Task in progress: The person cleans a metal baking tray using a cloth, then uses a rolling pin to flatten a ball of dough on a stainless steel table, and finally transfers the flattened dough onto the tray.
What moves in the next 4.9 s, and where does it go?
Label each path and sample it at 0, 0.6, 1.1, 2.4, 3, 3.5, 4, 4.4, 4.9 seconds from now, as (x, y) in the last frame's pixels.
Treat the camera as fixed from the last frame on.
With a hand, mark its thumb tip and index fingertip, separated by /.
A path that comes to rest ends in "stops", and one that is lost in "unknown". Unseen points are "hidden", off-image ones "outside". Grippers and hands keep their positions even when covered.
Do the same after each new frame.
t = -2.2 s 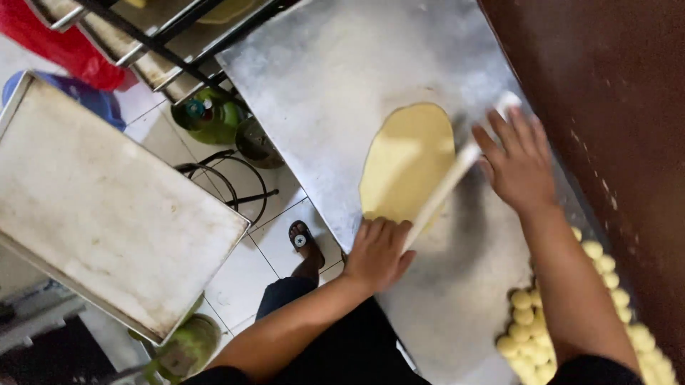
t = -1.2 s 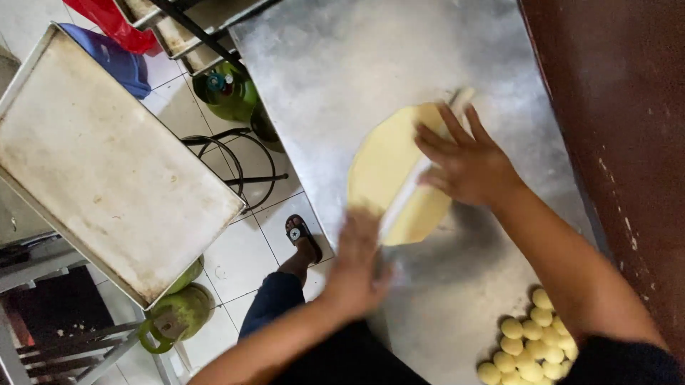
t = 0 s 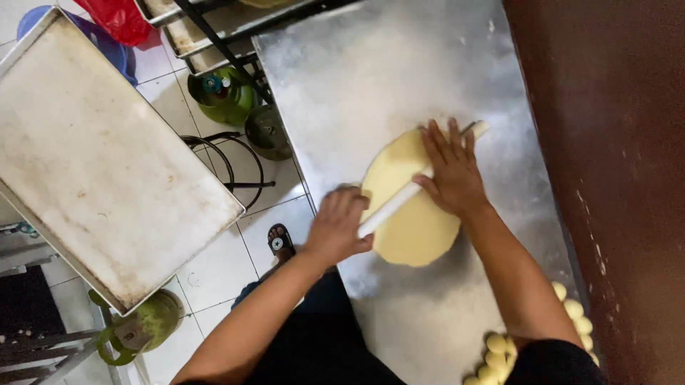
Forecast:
white rolling pin: (417, 184) (380, 150) (368, 179) (466, 251) (400, 205) (356, 226) (427, 199) (487, 174) (495, 173)
left hand: (368, 237)/(367, 206) (358, 227)/(344, 211) (343, 254)/(325, 232) (434, 320)/(446, 305) (427, 166)/(438, 119) (337, 203)/(353, 166) (439, 166)/(457, 121) (528, 138)/(548, 85) (514, 126)/(523, 116)
right hand: (410, 177)/(422, 132) (374, 118)/(370, 105) (327, 192)/(319, 137) (460, 273)/(467, 242) (432, 236)/(487, 238) (354, 277)/(399, 275) (413, 223)/(465, 237) (520, 183)/(565, 204) (518, 224)/(534, 215)

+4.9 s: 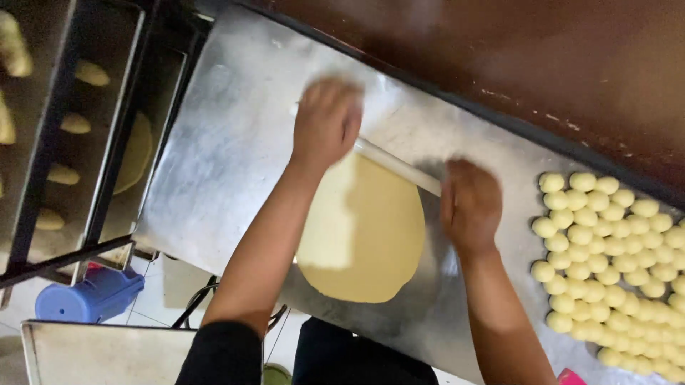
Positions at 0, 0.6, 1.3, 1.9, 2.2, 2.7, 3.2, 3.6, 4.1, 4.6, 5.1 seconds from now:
white rolling pin: (385, 159) (333, 230) (279, 223) (326, 180) (308, 159) (345, 227) (371, 303) (381, 325) (379, 225) (270, 227) (323, 250)
left hand: (359, 109)/(359, 93) (339, 287)/(312, 270) (270, 294)/(255, 280) (289, 152)/(233, 126) (255, 104)/(216, 78) (281, 195)/(246, 177) (357, 345)/(306, 309) (337, 350)/(317, 333) (398, 294)/(378, 273) (289, 298)/(257, 293) (369, 313)/(339, 307)
right hand: (445, 180)/(450, 161) (327, 226)/(313, 167) (259, 234)/(240, 214) (353, 150)/(374, 100) (330, 108)/(345, 52) (364, 160)/(375, 122) (402, 321)/(433, 265) (432, 339)/(443, 316) (389, 196)/(363, 164) (209, 236)/(169, 191) (327, 263)/(291, 238)

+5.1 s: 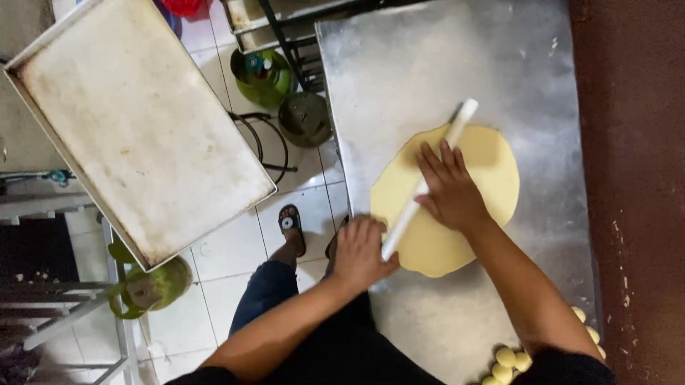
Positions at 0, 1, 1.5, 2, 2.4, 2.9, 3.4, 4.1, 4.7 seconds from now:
white rolling pin: (424, 187) (449, 215) (493, 280) (441, 218) (387, 251) (429, 211) (540, 156) (487, 189) (418, 233)
left hand: (394, 256)/(381, 230) (407, 224)/(382, 178) (439, 319)/(452, 310) (440, 173)/(444, 131) (347, 245)/(369, 203) (407, 181)/(421, 144) (563, 120)/(599, 73) (487, 157)/(500, 113) (413, 203)/(426, 154)
right hand: (413, 197)/(418, 155) (424, 164)/(440, 129) (481, 296)/(505, 265) (478, 228)/(523, 218) (368, 295)/(418, 294) (412, 250)/(462, 258) (589, 185)/(651, 194) (500, 203)/(556, 213) (424, 254)/(479, 265)

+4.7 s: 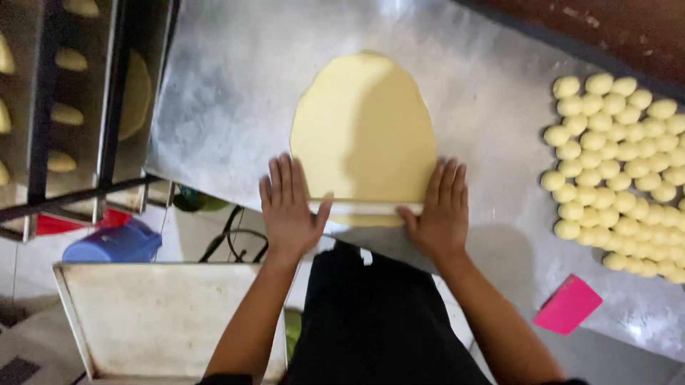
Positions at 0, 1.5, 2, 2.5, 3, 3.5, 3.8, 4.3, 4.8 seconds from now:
white rolling pin: (366, 209) (384, 37) (384, 127) (442, 123) (468, 107) (313, 148) (263, 132) (367, 153) (397, 41)
left hand: (334, 199)/(296, 161) (315, 49)/(321, 28) (374, 118)/(392, 90) (507, 92)/(519, 29) (480, 114)/(488, 82) (334, 198)/(310, 179) (284, 201)/(262, 187) (331, 148)/(301, 110) (352, 1)/outside
right hand: (394, 209)/(439, 166) (441, 83)/(445, 53) (365, 222)/(396, 180) (430, 147)/(502, 130) (481, 148)/(493, 129) (287, 146)/(266, 92) (196, 150)/(175, 107) (380, 181)/(413, 139) (432, 3)/outside

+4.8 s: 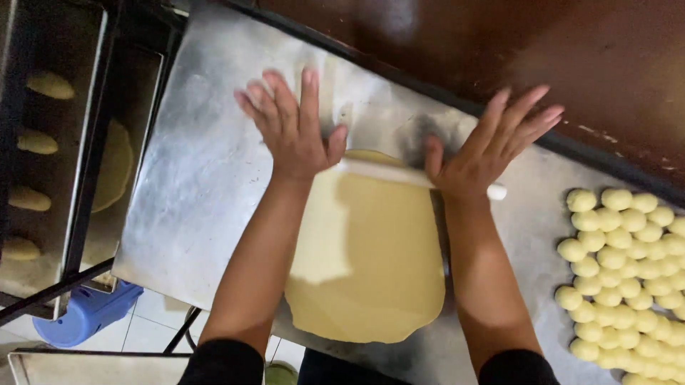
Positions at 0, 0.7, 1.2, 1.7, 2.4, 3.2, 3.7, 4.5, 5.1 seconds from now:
white rolling pin: (394, 174) (390, 180) outside outside (526, 350) (564, 330) (564, 330) (564, 330) hidden
flattened yellow dough: (365, 249) (365, 249) (365, 249) (365, 249) (365, 249) (360, 262) (357, 279) outside outside
left hand: (344, 130)/(309, 76) (311, 153)/(315, 133) (339, 318)/(305, 270) (296, 374)/(303, 360) outside (389, 226)/(418, 219) (381, 273)/(385, 262) outside outside
right hand: (432, 137)/(504, 91) (474, 161)/(460, 140) (382, 306)/(430, 258) outside (500, 323)/(539, 328) (411, 231)/(413, 218) (409, 293)/(416, 272) outside outside

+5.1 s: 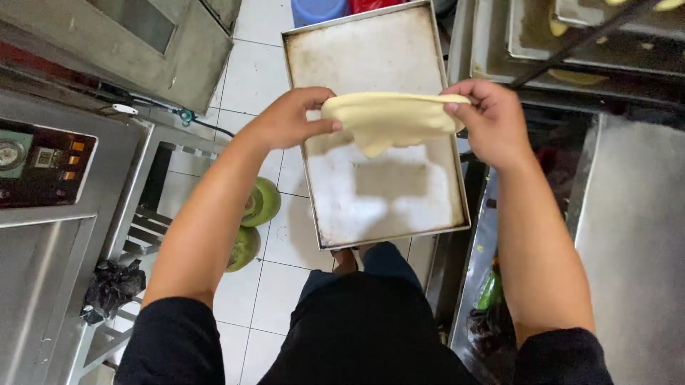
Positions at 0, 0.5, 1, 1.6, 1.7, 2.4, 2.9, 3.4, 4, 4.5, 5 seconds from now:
flattened yellow dough: (392, 120) (396, 154) (370, 141) (374, 140) (374, 140) (374, 139) (371, 139) (371, 142) stops
left hand: (338, 127)/(342, 112) (357, 133)/(360, 132) (339, 89)/(339, 92) (298, 104)/(294, 112) (295, 111)/(293, 117) (312, 146)/(318, 142) (322, 145)/(319, 144) (328, 178)/(335, 170) (333, 185)/(340, 180) (349, 200)/(356, 195) (370, 191)/(370, 190)
right hand: (450, 102)/(444, 90) (450, 123)/(443, 119) (392, 81)/(394, 67) (393, 225)/(409, 244) (390, 233)/(395, 241) (342, 177)/(341, 172) (334, 157)/(335, 160) (352, 190)/(352, 182) (362, 210)/(362, 200) (370, 212)/(369, 202) (382, 193)/(386, 193)

